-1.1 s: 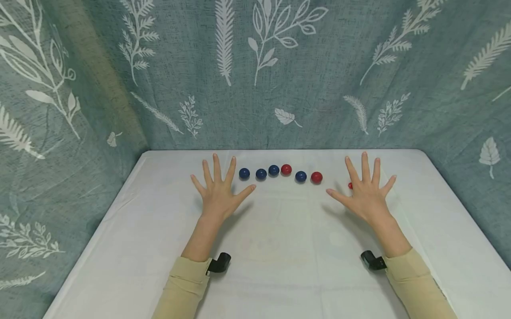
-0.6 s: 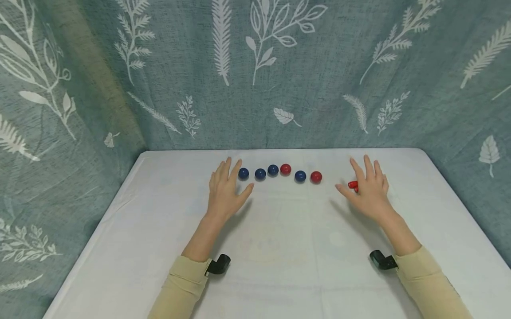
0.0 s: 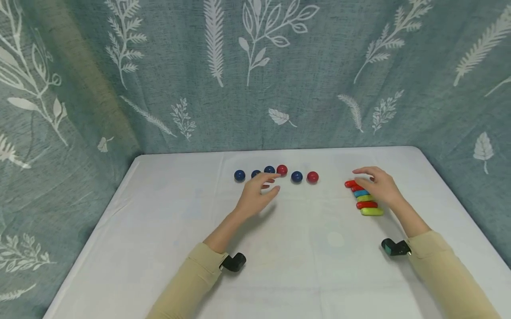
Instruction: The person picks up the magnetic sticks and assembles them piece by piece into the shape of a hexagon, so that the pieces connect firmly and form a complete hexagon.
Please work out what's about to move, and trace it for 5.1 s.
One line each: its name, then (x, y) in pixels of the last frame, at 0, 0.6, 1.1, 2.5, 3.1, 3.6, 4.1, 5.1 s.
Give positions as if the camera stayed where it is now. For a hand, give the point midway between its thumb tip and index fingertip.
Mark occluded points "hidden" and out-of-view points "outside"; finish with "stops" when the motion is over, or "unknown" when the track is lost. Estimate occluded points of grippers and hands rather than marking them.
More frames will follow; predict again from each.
red magnetic ball: (312, 177) (312, 177) (314, 177) (310, 195) (291, 214) (270, 231) (263, 237) (263, 237)
red magnetic stick: (352, 183) (352, 183) (355, 183) (355, 182) (353, 182) (350, 182) (339, 184) (300, 212)
left hand: (269, 181) (296, 180) (307, 171) (304, 193) (285, 212) (265, 229) (259, 234) (257, 233)
right hand: (341, 176) (337, 180) (336, 180) (334, 182) (333, 182) (332, 182) (321, 184) (284, 213)

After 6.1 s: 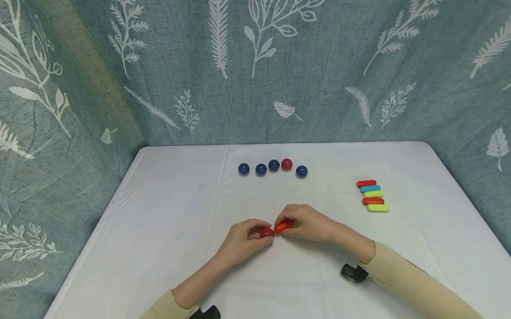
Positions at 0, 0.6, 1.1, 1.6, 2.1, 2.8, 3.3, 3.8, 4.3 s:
dark blue magnetic ball: (302, 171) (302, 171) (302, 171) (302, 171) (302, 173) (300, 200) (299, 216) stops
left hand: (261, 230) (262, 231) (263, 231) (262, 231) (263, 231) (262, 231) (262, 231) (262, 231) (272, 224)
right hand: (268, 228) (267, 228) (282, 189) (289, 170) (288, 172) (286, 199) (286, 214) stops

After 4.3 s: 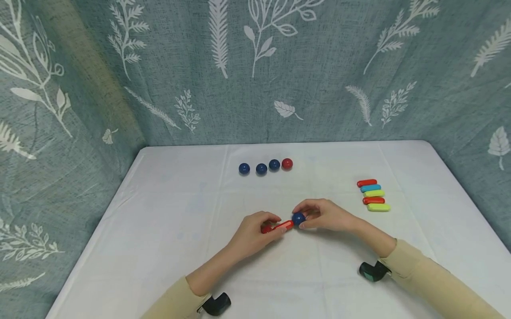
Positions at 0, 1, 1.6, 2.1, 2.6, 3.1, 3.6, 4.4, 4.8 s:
dark blue magnetic ball: (298, 219) (296, 222) (294, 223) (292, 224) (291, 224) (289, 224) (279, 226) (275, 225) (274, 225)
red magnetic stick: (366, 183) (366, 183) (357, 182) (326, 200) (310, 217) (306, 219) (296, 222) (292, 221) (291, 222)
right hand: (286, 217) (334, 181) (337, 183) (308, 200) (292, 218) (288, 220) (282, 222) (284, 175) (278, 164)

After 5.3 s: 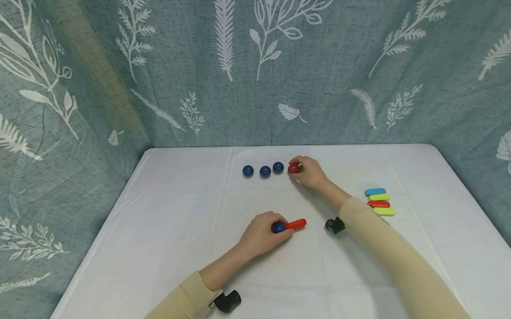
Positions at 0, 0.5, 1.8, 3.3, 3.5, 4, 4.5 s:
dark blue magnetic ball: (279, 228) (275, 227) (266, 225) hidden hidden hidden hidden
red magnetic stick: (296, 224) (293, 223) (284, 221) (282, 223) (281, 223) (279, 225) (277, 226)
red magnetic ball: (294, 168) (303, 185) (299, 215) (295, 220) (294, 221) (293, 222) (291, 223)
light blue magnetic stick: (375, 191) (375, 191) (375, 191) (376, 190) (372, 190) (328, 207) (309, 219)
left hand: (279, 227) (276, 226) (268, 224) (283, 220) (282, 220) stops
right hand: (280, 168) (288, 185) (285, 214) (354, 188) (351, 189) (312, 206) (293, 219)

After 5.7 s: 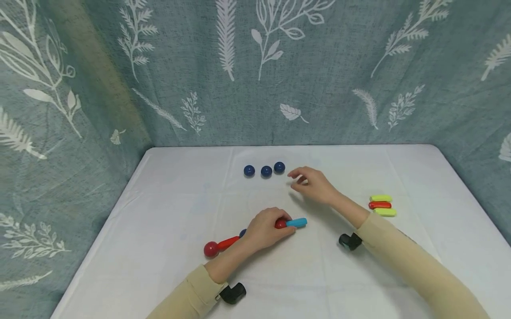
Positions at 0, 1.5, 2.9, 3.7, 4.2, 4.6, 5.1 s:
red magnetic ball: (211, 250) (203, 251) (201, 252) (192, 251) (189, 252) (189, 252) (184, 253)
red magnetic stick: (228, 243) (221, 245) (219, 245) (211, 245) (207, 246) (207, 246) (202, 246)
dark blue magnetic ball: (244, 233) (236, 235) (236, 239) (228, 239) (226, 240) (225, 240) (221, 241)
red magnetic stick: hidden hidden (249, 234) (241, 235) (238, 236) stops
light blue magnetic stick: (297, 222) (290, 224) (293, 225) (286, 229) (283, 228) (282, 229) hidden
dark blue magnetic ball: (279, 167) (309, 216) (305, 223) (298, 227) (295, 227) (294, 227) (289, 227)
yellow-green magnetic stick: (381, 198) (381, 198) (381, 198) (359, 194) (322, 217) (313, 223) (308, 224)
left hand: (282, 223) (277, 224) (295, 222) (288, 226) stops
right hand: (280, 180) (295, 216) (350, 194) (344, 194) (308, 216) (299, 223) (294, 225)

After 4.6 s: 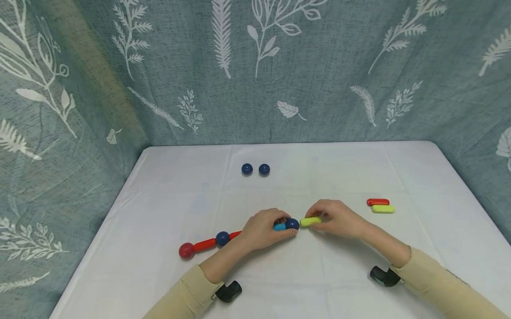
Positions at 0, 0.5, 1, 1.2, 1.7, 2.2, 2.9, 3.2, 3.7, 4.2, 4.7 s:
red magnetic ball: (187, 251) (182, 252) (172, 254) (172, 255) (171, 254) (172, 255) (172, 254) (172, 255) (197, 256) (220, 256) (252, 257)
red magnetic stick: (205, 245) (200, 245) (190, 248) (190, 247) (189, 247) (190, 248) (190, 247) (190, 248) (208, 243) (224, 239) (248, 241)
dark blue magnetic ball: (223, 238) (219, 240) (209, 242) (208, 241) (208, 242) (207, 242) (208, 241) (208, 241) (217, 231) (227, 219) (243, 221)
red magnetic stick: (236, 234) (235, 236) (227, 237) (226, 237) (226, 237) (226, 237) (226, 237) (227, 236) (232, 227) (238, 207) (246, 206)
red magnetic ball: hidden hidden (241, 230) (241, 229) (240, 230) (240, 230) (241, 229) (241, 228) (248, 221) (249, 195) (249, 193)
light blue magnetic stick: (279, 227) hidden hidden hidden hidden hidden hidden hidden (263, 215) (264, 192) (265, 189)
dark blue magnetic ball: (292, 225) (287, 225) (279, 224) (278, 223) (278, 225) (279, 224) (279, 222) (278, 221) (278, 208) (278, 188) (279, 187)
yellow-green magnetic stick: (311, 221) (306, 222) (296, 224) (295, 223) (294, 223) (295, 224) (294, 220) (294, 218) (294, 205) (293, 191) (294, 189)
dark blue magnetic ball: (264, 169) (264, 169) (264, 169) (264, 169) (263, 170) (289, 184) (312, 216) (310, 214) (309, 202) (309, 191) (310, 189)
left hand: (283, 224) (286, 223) (281, 224) (280, 224) (280, 225) (281, 225) (281, 222) (279, 220) (225, 224) (218, 227) (241, 247)
right hand: (297, 221) (292, 223) (281, 205) (270, 186) (251, 172) (273, 187) (297, 215) (290, 215) (287, 204) (287, 191) (289, 190)

